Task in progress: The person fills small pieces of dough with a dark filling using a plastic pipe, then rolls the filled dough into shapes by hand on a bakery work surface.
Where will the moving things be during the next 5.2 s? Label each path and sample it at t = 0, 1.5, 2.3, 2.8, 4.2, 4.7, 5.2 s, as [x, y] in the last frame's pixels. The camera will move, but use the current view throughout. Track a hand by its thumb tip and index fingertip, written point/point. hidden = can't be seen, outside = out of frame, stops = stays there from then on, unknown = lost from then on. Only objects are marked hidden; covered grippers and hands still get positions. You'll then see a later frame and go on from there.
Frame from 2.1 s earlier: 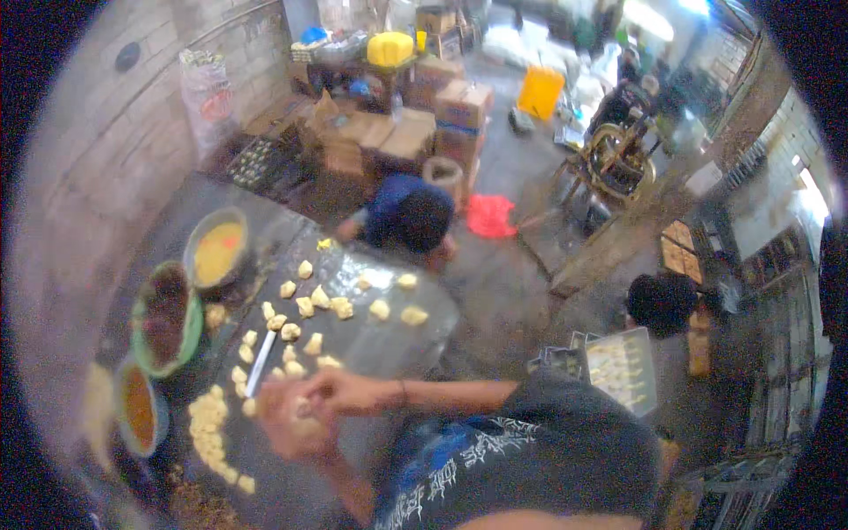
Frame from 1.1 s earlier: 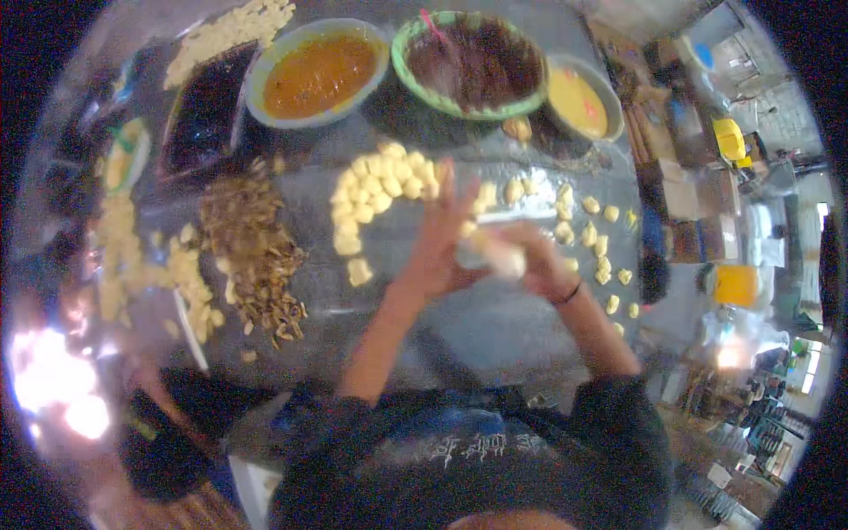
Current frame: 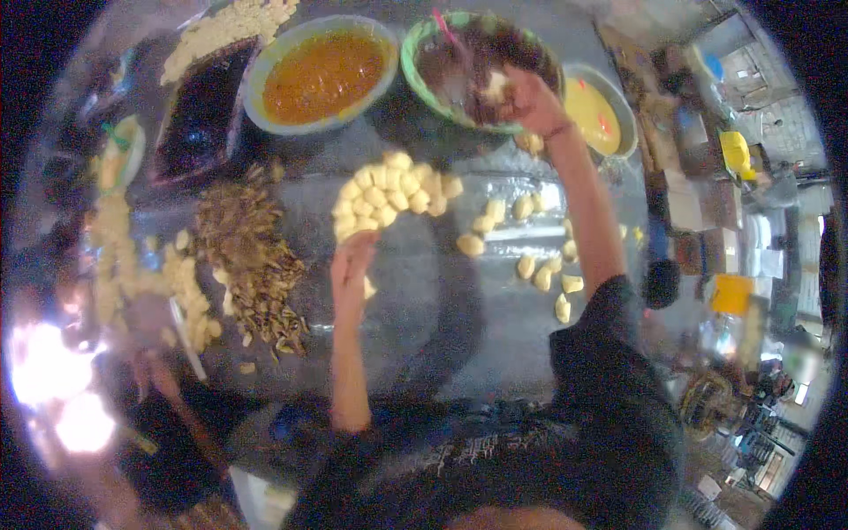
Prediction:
pale dough piece: [496, 89] [490, 455] [287, 383] [232, 379] [592, 526] outside [582, 394]
brown banana slice: hidden hidden [309, 366] hidden [594, 500] [641, 513] hidden
left hand: [371, 248]/[374, 236] [509, 445]/[491, 424] [292, 371]/[294, 346] [249, 385]/[237, 345] [556, 520]/[588, 493] [602, 525]/[661, 488] [577, 377]/[576, 356]
right hand: [513, 76]/[492, 75] [542, 453]/[546, 455] [346, 370]/[334, 384] [287, 368]/[266, 366] [630, 524]/[637, 519] [665, 504]/[669, 519] [605, 383]/[610, 372]

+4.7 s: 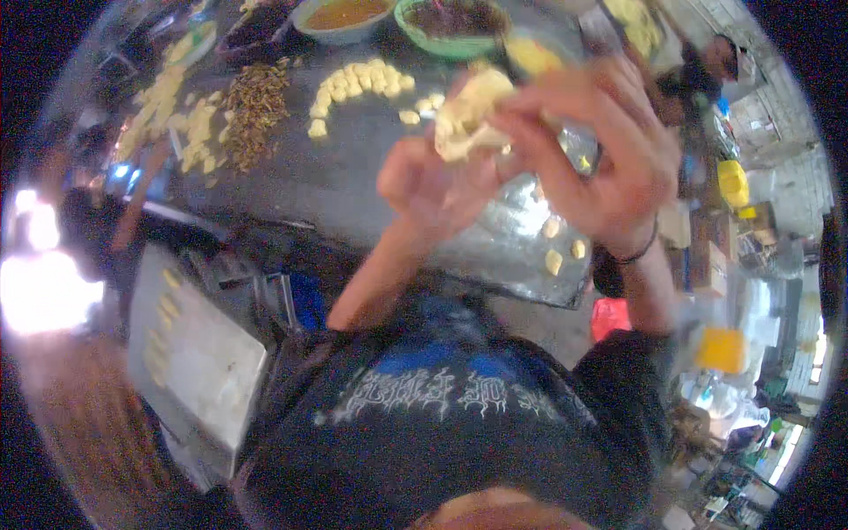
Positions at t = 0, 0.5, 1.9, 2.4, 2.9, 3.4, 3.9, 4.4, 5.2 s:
white plastic pipe: [451, 120] [451, 120] [442, 114] [461, 139] [480, 167] [478, 135] [447, 156] [436, 182] [439, 163]
pale dough piece: [472, 117] [428, 112] [440, 195] stops
small dough lump: hidden hidden [450, 135] [450, 135] [456, 157] [428, 121] [433, 111] hidden hidden
left hand: [403, 146]/[479, 80] [439, 129]/[439, 114] [437, 199]/[443, 186] [418, 174]/[418, 164] [459, 167]/[465, 148] [429, 130]/[433, 113] [427, 140]/[426, 120] [426, 179]/[424, 158] [433, 127]/[427, 101]
right hand: [520, 127]/[520, 111] [459, 117]/[463, 108] [468, 123]/[463, 108] [478, 124]/[482, 109] [485, 181]/[496, 173] [476, 150]/[491, 146] [461, 180]/[461, 161] [453, 189]/[459, 169] [458, 147]/[474, 127]

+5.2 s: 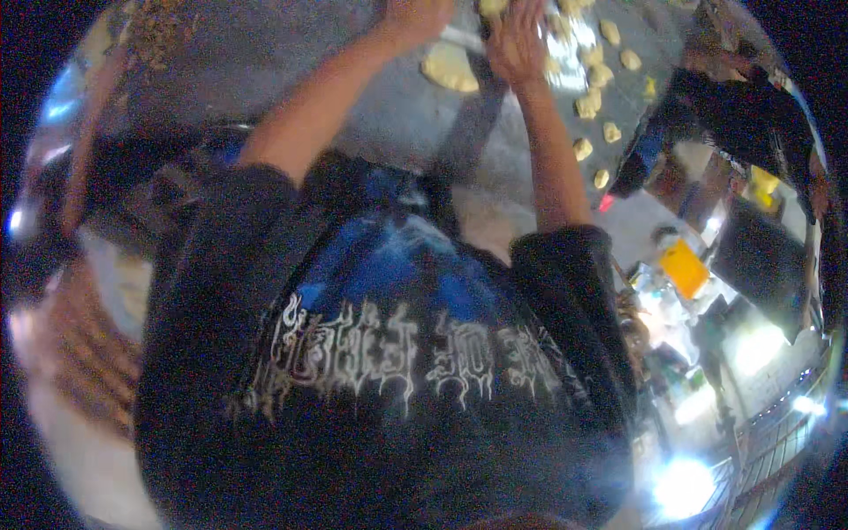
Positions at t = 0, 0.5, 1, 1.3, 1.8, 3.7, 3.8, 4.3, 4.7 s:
white plastic pipe: [464, 38] [467, 19] stops
pale dough piece: [449, 70] [451, 59] [452, 59] [444, 64] hidden [169, 263] [179, 255] [183, 270] [166, 277]
left hand: outside [431, 87]/[440, 67] [423, 58]/[427, 35] [424, 86]/[438, 53] [445, 75]/[447, 33] [172, 257]/[167, 248] [176, 248]/[170, 240] [171, 259]/[173, 258] [185, 290]/[182, 295]
right hand: [496, 13]/outside [461, 92]/[464, 73] [481, 65]/[496, 52] [438, 87]/[458, 54] [439, 59]/[464, 20] [183, 294]/[181, 275] [191, 278]/[189, 263] [188, 297]/[182, 285] [226, 246]/[215, 216]

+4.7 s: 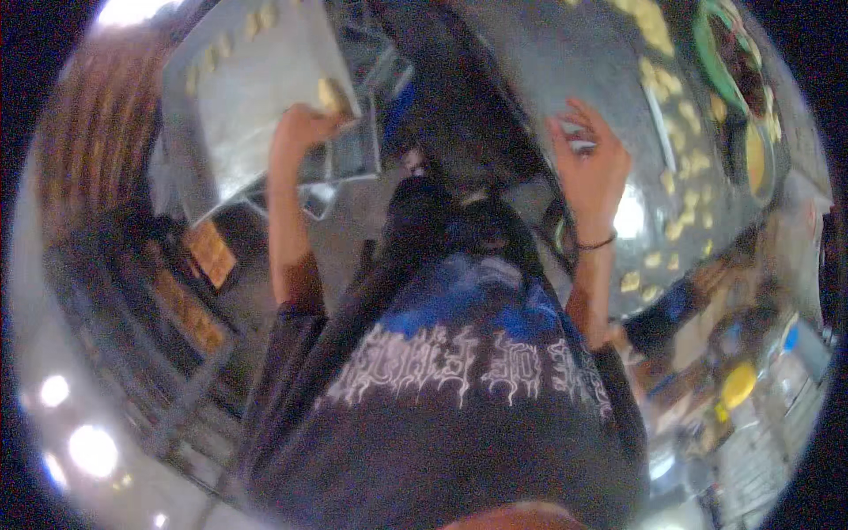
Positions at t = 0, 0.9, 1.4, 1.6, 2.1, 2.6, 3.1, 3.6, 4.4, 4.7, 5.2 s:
white plastic pipe: [659, 126] [659, 126] [648, 186] [652, 186] [660, 356] [644, 413] [688, 414] [773, 258] [780, 255] [733, 60] [723, 51]
left hand: [337, 124]/[316, 128] [670, 167]/[689, 154] [667, 207]/[679, 198] [677, 233]/[671, 210] [642, 382]/[624, 398] [628, 429]/[615, 434] [668, 434]/[652, 431] [762, 284]/[746, 296] [766, 166]/[763, 168] unknown
right hand: [548, 124]/[564, 105] [703, 284]/[710, 281] [689, 338]/[685, 329] [680, 315]/[680, 297] [650, 449]/[656, 427] [640, 502]/[651, 479] [652, 515]/[665, 499] unknown

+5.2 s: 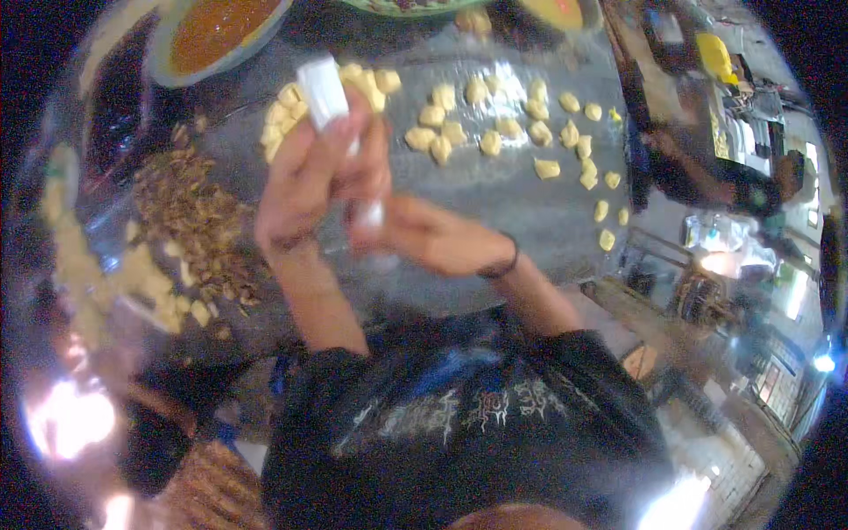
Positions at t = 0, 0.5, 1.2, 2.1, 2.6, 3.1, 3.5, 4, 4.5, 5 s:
white plastic pipe: [338, 132] [332, 132] [401, 215] [401, 215] [401, 215] [359, 175] [351, 180] [357, 202] stops
pale dough piece: [490, 142] [483, 140] [548, 221] [611, 318] [592, 132] outside outside [465, 60] [470, 308] [325, 415]
left hand: [315, 130]/[335, 136] [338, 139]/[310, 123] [551, 235]/[544, 224] [630, 324]/[646, 313] [454, 224]/[436, 203] [358, 184]/[357, 171] [364, 192]/[368, 183] [452, 169]/[462, 151] [459, 364]/[465, 340] [339, 439]/[313, 428]
right hand: [362, 231]/[349, 238] [474, 153]/[474, 129] [574, 248]/[562, 232] [645, 321]/[646, 301] [632, 149]/[603, 128] outside outside [542, 65]/[501, 85] [522, 321]/[501, 326] [367, 319]/[361, 303]

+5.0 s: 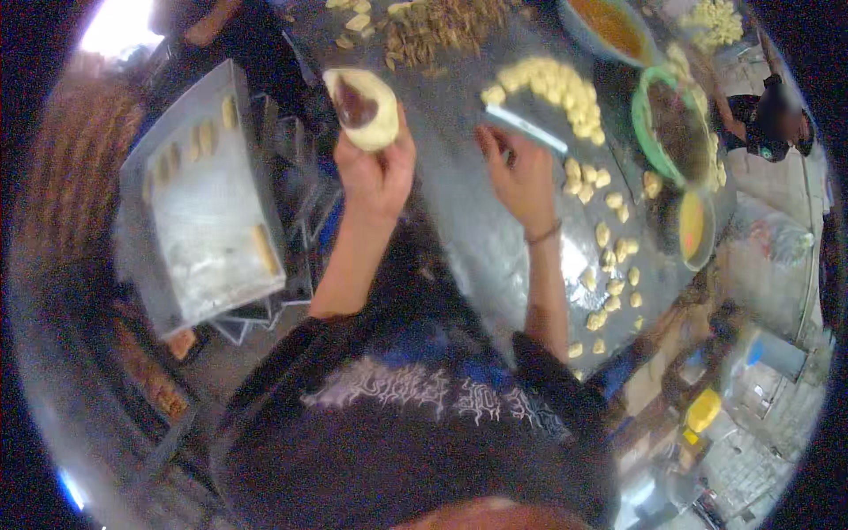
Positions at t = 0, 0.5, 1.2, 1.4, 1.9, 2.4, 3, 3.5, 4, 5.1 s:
pale dough piece: [362, 109] [328, 44] [398, 29] [468, 54] [633, 324] [652, 394] [522, 256] [520, 263] [523, 259] [534, 253]
brown banana slice: hidden [426, 61] [452, 24] [529, 28] [623, 329] hidden hidden hidden hidden hidden
left hand: [343, 122]/[358, 89] [284, 60]/[312, 31] [336, 44]/[380, 13] [429, 65]/[460, 37] [574, 301]/[637, 282] [662, 382]/[674, 361] [518, 254]/[527, 246] [520, 253]/[526, 251] [521, 252]/[526, 244] [536, 235]/[549, 216]
right hand: [483, 139]/[485, 135] [424, 65]/[427, 60] [451, 34]/[455, 35] [537, 45]/[540, 34] [613, 370]/[646, 378] [658, 433]/[690, 399] [524, 266]/[529, 264] [525, 271]/[541, 280] [562, 257]/[575, 258] [535, 274]/[554, 254]

